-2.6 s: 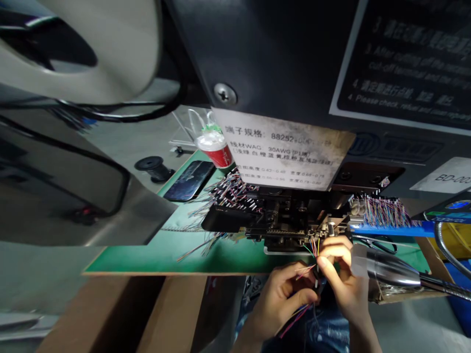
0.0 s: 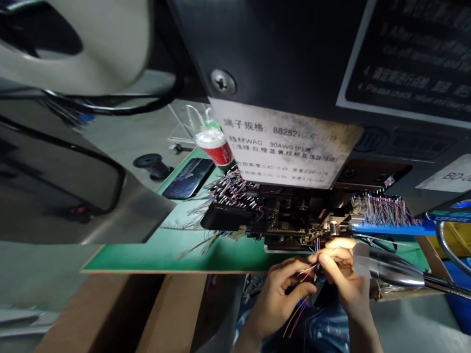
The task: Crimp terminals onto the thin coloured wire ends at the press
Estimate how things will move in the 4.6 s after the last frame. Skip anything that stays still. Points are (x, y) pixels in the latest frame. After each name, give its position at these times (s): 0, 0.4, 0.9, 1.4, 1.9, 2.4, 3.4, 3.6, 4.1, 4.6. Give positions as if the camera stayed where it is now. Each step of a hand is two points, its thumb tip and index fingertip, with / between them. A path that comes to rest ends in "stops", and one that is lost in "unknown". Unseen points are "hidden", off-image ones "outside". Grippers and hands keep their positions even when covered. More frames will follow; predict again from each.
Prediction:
left hand: (319, 284)/(317, 281) (317, 271)/(317, 273) (318, 280)/(315, 280) (318, 274)/(318, 275) (317, 273)/(316, 275) (315, 287)/(313, 288) (315, 274)/(315, 274) (315, 273)/(314, 273) (315, 289)/(314, 289) (313, 273)/(316, 273)
right hand: (321, 254)/(317, 255) (319, 246)/(317, 242) (320, 249)/(316, 248) (322, 247)/(316, 244) (320, 245)/(315, 241) (319, 256)/(316, 260) (320, 247)/(315, 243) (320, 246)/(315, 242) (318, 256)/(316, 263) (320, 246)/(314, 241)

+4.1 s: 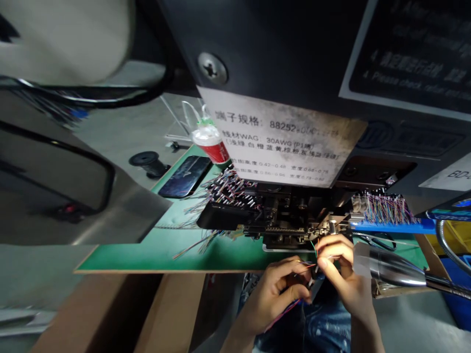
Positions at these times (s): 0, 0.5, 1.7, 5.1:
thin multicoloured wire harness: (309, 275) (309, 265) (303, 264) hidden
left hand: (314, 289)/(312, 289) (312, 272)/(315, 272) (307, 273)/(311, 272) (221, 248)/(226, 244)
right hand: (317, 256)/(315, 263) (319, 245)/(313, 240) (316, 245)/(312, 242) unknown

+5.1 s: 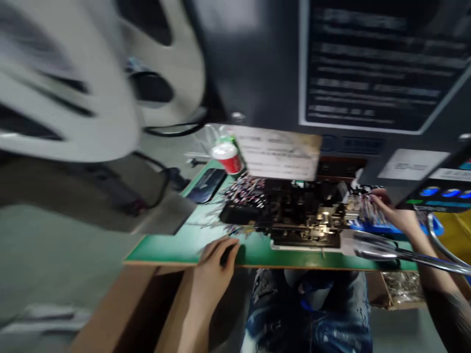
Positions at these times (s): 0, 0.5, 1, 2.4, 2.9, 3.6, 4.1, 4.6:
thin multicoloured wire harness: hidden hidden hidden (224, 250) (210, 273) (326, 288) (314, 281) (319, 276)
left hand: (235, 244)/(239, 242) (233, 236)/(237, 233) (228, 240)/(231, 243) (217, 255)/(227, 253) (202, 290)/(211, 280) (322, 297)/(322, 303) (318, 290)/(311, 262) (316, 268)/(313, 279)

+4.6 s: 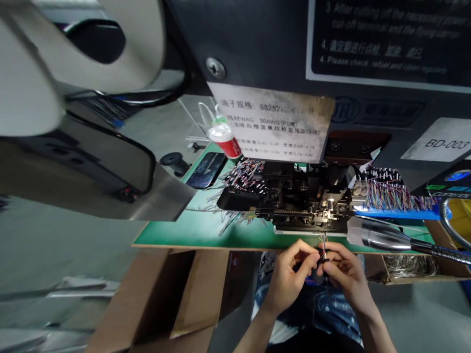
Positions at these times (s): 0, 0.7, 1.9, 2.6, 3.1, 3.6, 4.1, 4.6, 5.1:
thin multicoloured wire harness: (322, 260) (319, 269) (319, 270) (317, 264) (317, 268) (317, 268) (325, 261) (327, 253) (324, 261)
left hand: (319, 253)/(316, 263) (321, 256)/(314, 265) (321, 260)/(311, 264) (318, 252)/(308, 256) (316, 261)/(311, 264) (312, 262)/(313, 272) (318, 257)/(320, 265) (329, 265)/(326, 255) (327, 271)/(328, 273)
right hand: (321, 264)/(316, 248) (316, 271)/(311, 267) (318, 271)/(310, 270) (315, 270)/(306, 263) (316, 274)/(306, 267) (317, 271)/(308, 267) (329, 263)/(322, 256) (329, 256)/(324, 248) unknown

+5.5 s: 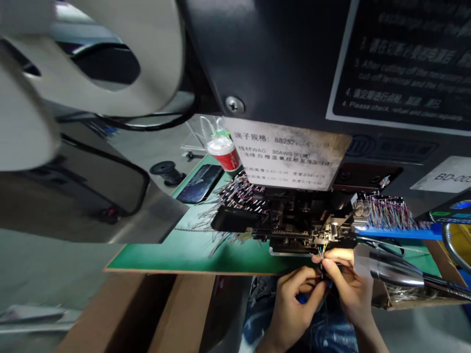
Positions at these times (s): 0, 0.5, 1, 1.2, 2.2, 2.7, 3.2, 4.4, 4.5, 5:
thin multicoloured wire harness: (322, 271) (324, 261) (324, 259) (323, 259) (325, 261) (324, 260) (323, 271) (320, 273) (320, 268) (321, 263)
left hand: (322, 282)/(327, 286) (323, 267)/(329, 275) (324, 267)/(331, 272) (323, 268)/(331, 272) (323, 267)/(330, 273) (322, 267)/(331, 269) (326, 285)/(326, 289) (321, 289)/(320, 294) (323, 280)/(322, 284) (321, 273)/(324, 278)
right hand: (325, 259)/(316, 261) (325, 250)/(324, 244) (324, 248)/(320, 243) (324, 250)/(318, 245) unknown

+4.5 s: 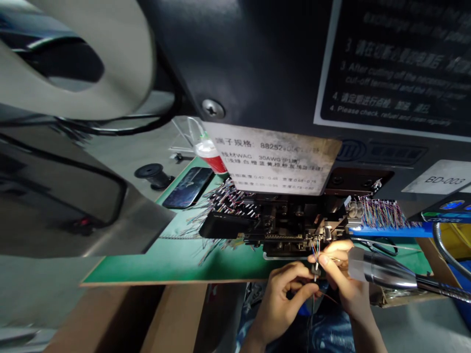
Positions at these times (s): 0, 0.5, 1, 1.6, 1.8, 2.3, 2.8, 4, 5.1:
left hand: (318, 284)/(317, 288) (317, 276)/(320, 282) (317, 296)/(315, 302) (317, 279)/(320, 285) (317, 280)/(320, 284) (314, 294)/(313, 300) (313, 272)/(321, 277) (315, 278)/(319, 284) (311, 281)/(314, 288)
right hand: (319, 256)/(317, 259) (318, 250)/(313, 249) (317, 263)/(313, 269) (318, 251)/(312, 249) (317, 251)/(312, 249) (318, 261)/(319, 264) (320, 250)/(316, 247) (322, 252)/(316, 256) (319, 258)/(315, 261)

